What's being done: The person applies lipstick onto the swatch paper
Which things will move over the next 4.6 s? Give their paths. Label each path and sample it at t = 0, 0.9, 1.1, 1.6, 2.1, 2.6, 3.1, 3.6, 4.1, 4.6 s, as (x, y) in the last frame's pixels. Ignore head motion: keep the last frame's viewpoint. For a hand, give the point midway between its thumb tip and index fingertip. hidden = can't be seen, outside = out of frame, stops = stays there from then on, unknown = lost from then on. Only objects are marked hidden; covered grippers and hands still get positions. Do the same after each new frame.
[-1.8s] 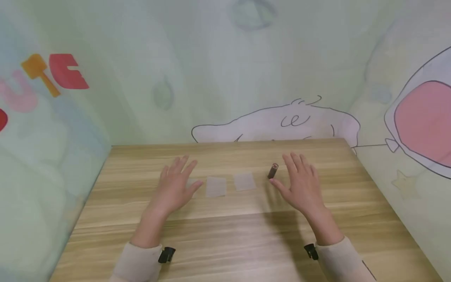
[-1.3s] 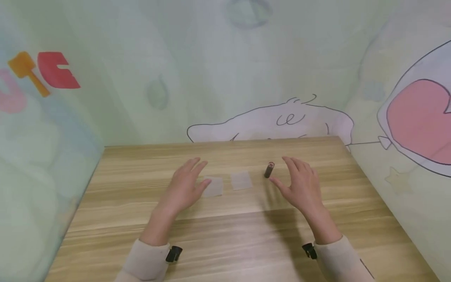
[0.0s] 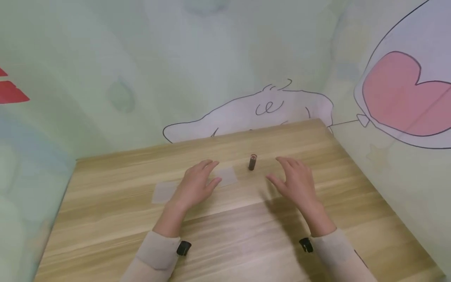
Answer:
black lipstick tube with red tip: (252, 164) (252, 164) (252, 164) (252, 164) (252, 164) (252, 164) (254, 162) (254, 162) (251, 160) (243, 158)
small pink-topped lipstick cap: (254, 157) (254, 157) (254, 157) (254, 157) (254, 157) (254, 157) (254, 156) (253, 158) (249, 155) (242, 153)
left hand: (211, 169) (227, 163) (229, 162) (234, 161) (237, 160) (243, 159) (248, 159) (248, 160) (244, 158) (237, 156)
right hand: (263, 166) (258, 166) (256, 166) (251, 164) (248, 164) (246, 167) (246, 166) (244, 165) (240, 163) (231, 164)

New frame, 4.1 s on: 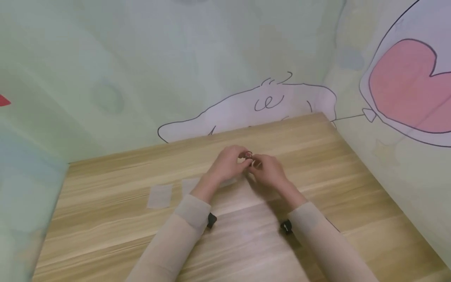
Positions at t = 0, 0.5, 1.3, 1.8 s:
black lipstick tube with red tip: (250, 160) (241, 159) (225, 161) (205, 165)
small pink-topped lipstick cap: (248, 154) (240, 154) (222, 155) (204, 160)
left hand: (243, 158) (234, 157) (218, 160) (199, 164)
right hand: (238, 163) (229, 165) (215, 168) (196, 173)

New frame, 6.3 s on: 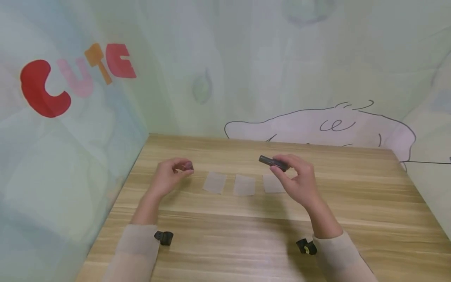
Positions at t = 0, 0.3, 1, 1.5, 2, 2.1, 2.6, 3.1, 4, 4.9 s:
black lipstick tube with red tip: (273, 163) (273, 165) (274, 165) (275, 163) (274, 163) (274, 163) (270, 164) (262, 165) (257, 166) (253, 167)
small pink-topped lipstick cap: (188, 166) (184, 172) (184, 176) stops
left hand: (185, 166) (183, 175) (183, 169) (197, 151) (220, 157) (225, 158) (240, 163) (248, 168) stops
right hand: (264, 164) (264, 166) (264, 166) (265, 164) (264, 164) (263, 164) (260, 164) (252, 165) (247, 168) (248, 168)

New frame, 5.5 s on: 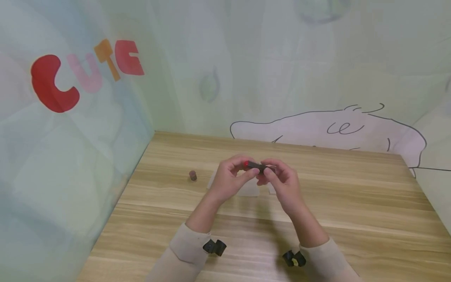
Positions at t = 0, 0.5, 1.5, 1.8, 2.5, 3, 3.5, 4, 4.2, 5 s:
black lipstick tube with red tip: (258, 167) (267, 165) (269, 166) (268, 165) (265, 166) (254, 166) (246, 165) (236, 170) (232, 172) (229, 173)
left hand: (250, 169) (236, 162) (209, 169) (205, 176) (206, 184) stops
right hand: (253, 167) (258, 164) (262, 164) (262, 165) (258, 166) (247, 165) (240, 164) (225, 170) (221, 172) (219, 173)

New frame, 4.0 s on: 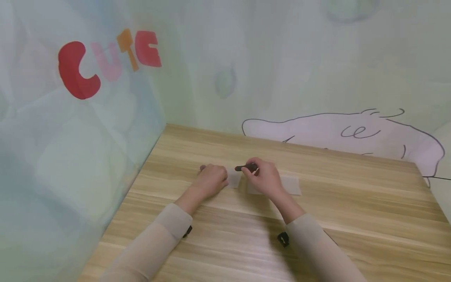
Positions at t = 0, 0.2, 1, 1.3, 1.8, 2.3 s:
black lipstick tube with red tip: (247, 168) (243, 170) (240, 170) (239, 175) (241, 173) (270, 165)
left hand: (217, 182) (217, 182) (218, 181) (218, 180) (218, 180) (234, 176)
right hand: (236, 167) (232, 169) (229, 170) (227, 175) (231, 173) (260, 164)

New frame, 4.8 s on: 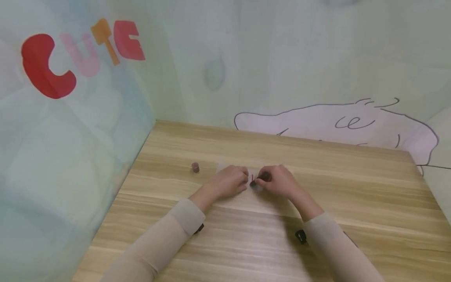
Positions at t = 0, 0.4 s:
black lipstick tube with red tip: (261, 179) (273, 167)
right hand: (248, 179) (261, 166)

